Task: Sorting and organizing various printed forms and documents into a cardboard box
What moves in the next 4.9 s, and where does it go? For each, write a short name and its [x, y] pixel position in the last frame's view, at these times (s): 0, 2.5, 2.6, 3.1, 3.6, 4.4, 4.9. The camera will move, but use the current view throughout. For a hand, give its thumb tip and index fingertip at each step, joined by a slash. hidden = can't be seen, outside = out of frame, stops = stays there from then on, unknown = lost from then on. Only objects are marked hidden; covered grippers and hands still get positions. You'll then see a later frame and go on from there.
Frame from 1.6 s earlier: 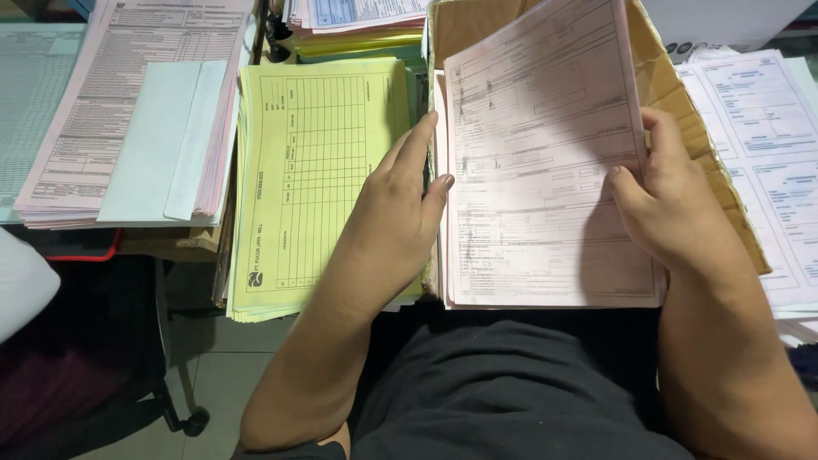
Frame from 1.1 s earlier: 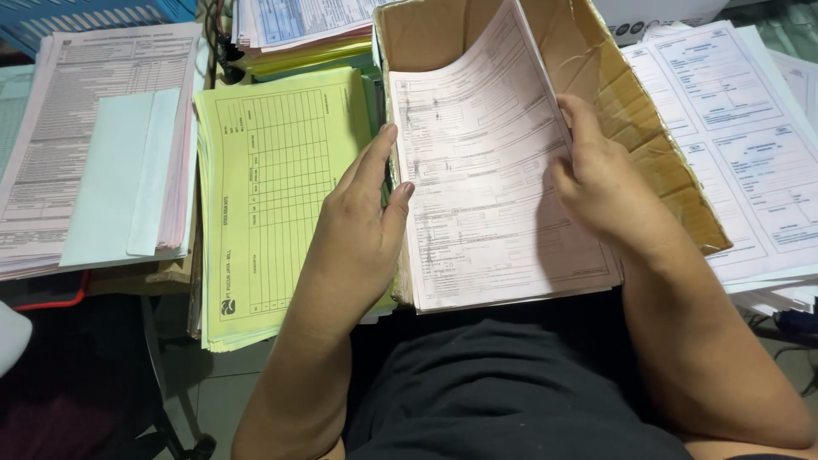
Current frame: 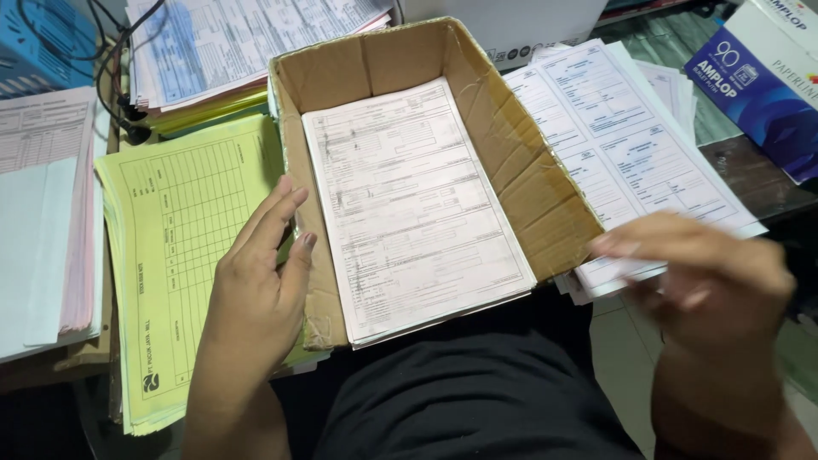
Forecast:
stack of pink four-panel forms: [616, 151] [516, 89] [498, 84] [453, 104] [440, 130] [433, 121] [419, 159]
left hand: [309, 237]/[304, 189] [326, 96]/[286, 8] [323, 123]/[288, 36] [322, 190]/[305, 169] [300, 143]/[314, 137] [321, 135]/[347, 161] [299, 126]/[330, 112]
right hand: [605, 280]/[606, 248] [638, 41]/[656, 61] [620, 73]/[620, 88] [513, 156]/[527, 106] [547, 107]/[656, 14] [533, 137]/[557, 115] [516, 193]/[513, 135]

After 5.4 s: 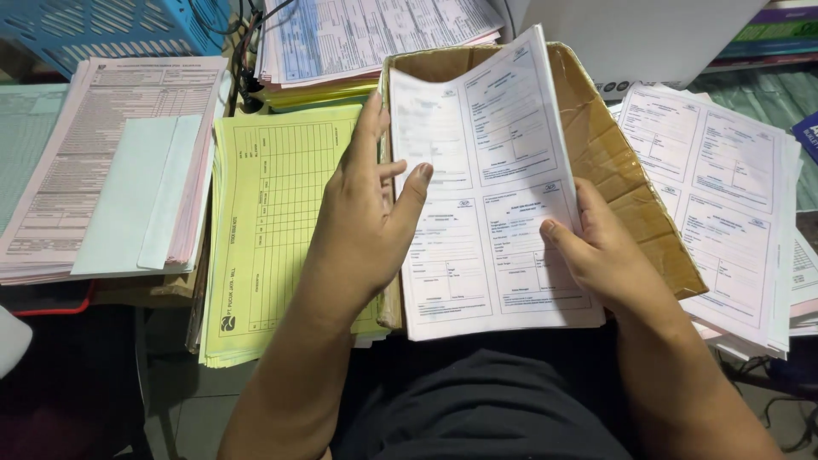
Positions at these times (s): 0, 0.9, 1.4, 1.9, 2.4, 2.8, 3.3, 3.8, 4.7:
stack of pink four-panel forms: [483, 192] [492, 212] stops
stack of pink four-panel forms: [703, 198] [703, 198] [703, 198] [703, 198] [703, 198] [703, 198] [703, 198] [758, 185] [768, 188]
left hand: [428, 171]/[374, 97] [394, 243]/[374, 177] [380, 268]/[397, 191] [377, 252]/[391, 206] [375, 249]/[390, 212] [433, 274]/[437, 231] [431, 277]/[442, 235] [424, 275]/[438, 238] [420, 276]/[436, 240]
right hand: [547, 222]/[546, 183] [689, 230]/[656, 181] [729, 261]/[644, 192] [645, 314]/[648, 256] [646, 306]/[650, 257] [631, 313]/[644, 254] [674, 281]/[661, 245] [718, 257]/[703, 253] [674, 315]/[678, 252]

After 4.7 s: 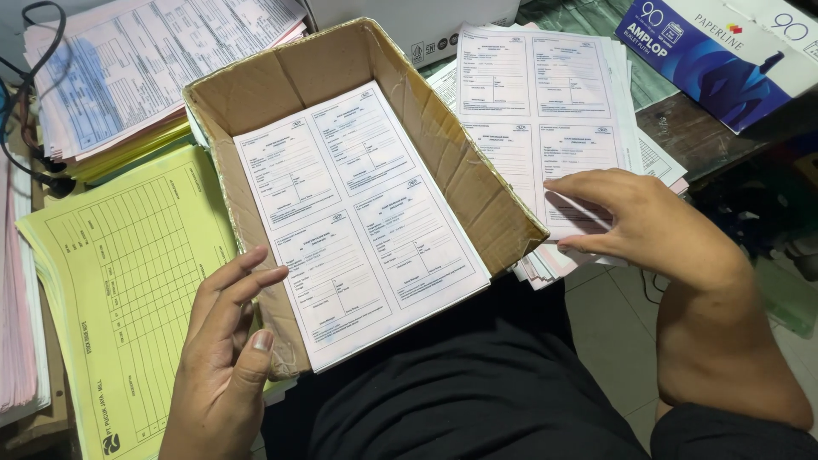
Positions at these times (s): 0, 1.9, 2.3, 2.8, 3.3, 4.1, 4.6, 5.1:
stack of pink four-panel forms: [539, 128] [355, 107] [320, 228] [311, 218] [312, 167] [310, 135] [301, 130] [319, 125]
left hand: [262, 330]/[285, 275] [43, 53]/[329, 54] [269, 176]/[290, 161] [271, 191]/[280, 154] [188, 194]/[138, 131] [158, 152]/[133, 128] [146, 149]/[119, 116] [172, 155]/[141, 132]
right hand: [560, 248]/[547, 187] [503, 203]/[446, 187] [411, 342]/[372, 320] [425, 375]/[368, 315] [458, 86]/[461, 3] [437, 54]/outside [432, 67]/outside [435, 79]/outside

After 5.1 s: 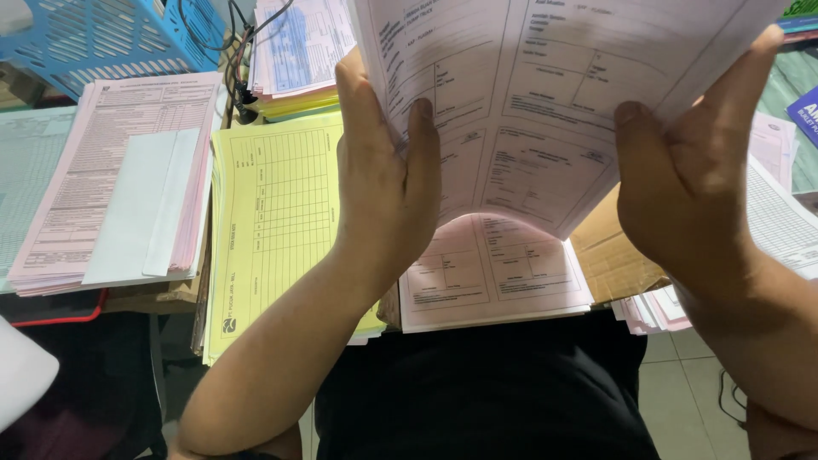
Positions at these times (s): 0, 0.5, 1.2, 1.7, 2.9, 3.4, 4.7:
stack of pink four-panel forms: [511, 115] [504, 118] [503, 134] [510, 100] [504, 117] [499, 167] [471, 202]
left hand: [421, 104]/[397, 82] [403, 162]/[398, 120] [409, 153]/[364, 56] [411, 148]/[389, 111] [401, 149]/[400, 118] [423, 183]/[404, 70] [445, 210]/[414, 154]
right hand: [627, 102]/[758, 2] [591, 140]/[617, 65] [613, 113]/[612, 51] [612, 140]/[647, 77] [596, 130]/[607, 68] [582, 154]/[582, 83] [554, 248]/[544, 189]

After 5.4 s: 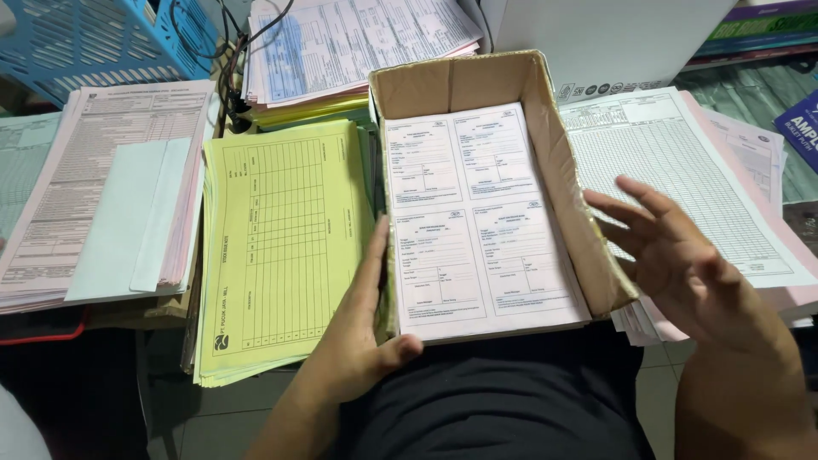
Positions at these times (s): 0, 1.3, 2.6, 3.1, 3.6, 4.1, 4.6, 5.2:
white grid sheet with pink copies: [671, 179] [676, 200] [683, 193] [772, 140] [708, 135] [545, 121] [558, 126] [530, 135]
left hand: [397, 328]/[375, 212] [410, 299]/[377, 220] [411, 301]/[379, 221] [404, 292]/[380, 217] [439, 172]/[401, 52] [444, 151]/[435, 142] [448, 136]/[426, 97] [423, 147]/[432, 128]
right hand: [724, 243]/[625, 181] [719, 200]/[754, 157] [720, 194]/[705, 163] outside unknown

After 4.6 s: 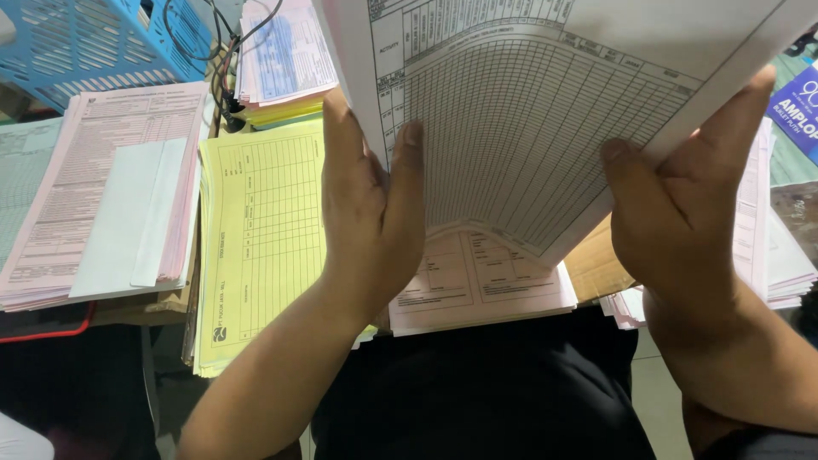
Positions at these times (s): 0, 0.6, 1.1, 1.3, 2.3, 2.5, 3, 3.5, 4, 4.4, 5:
white grid sheet with pink copies: [524, 115] [505, 124] [494, 172] [484, 189] [463, 202] stops
left hand: [414, 128]/[393, 91] [397, 140]/[406, 122] [407, 169]/[374, 122] [397, 176]/[382, 130] [517, 362]/[526, 286] [483, 330]/[495, 254] [500, 333]/[499, 258] [502, 331]/[497, 263] [503, 333]/[495, 269] stops
right hand: [618, 141]/[698, 51] [588, 154]/[624, 107] [559, 157]/[543, 91] [539, 175]/[521, 121] [536, 147]/[530, 95] [705, 147]/[687, 69] [658, 301]/[656, 244] [689, 284]/[667, 241] [665, 297]/[662, 240] [676, 288]/[661, 241] [667, 294]/[663, 240]

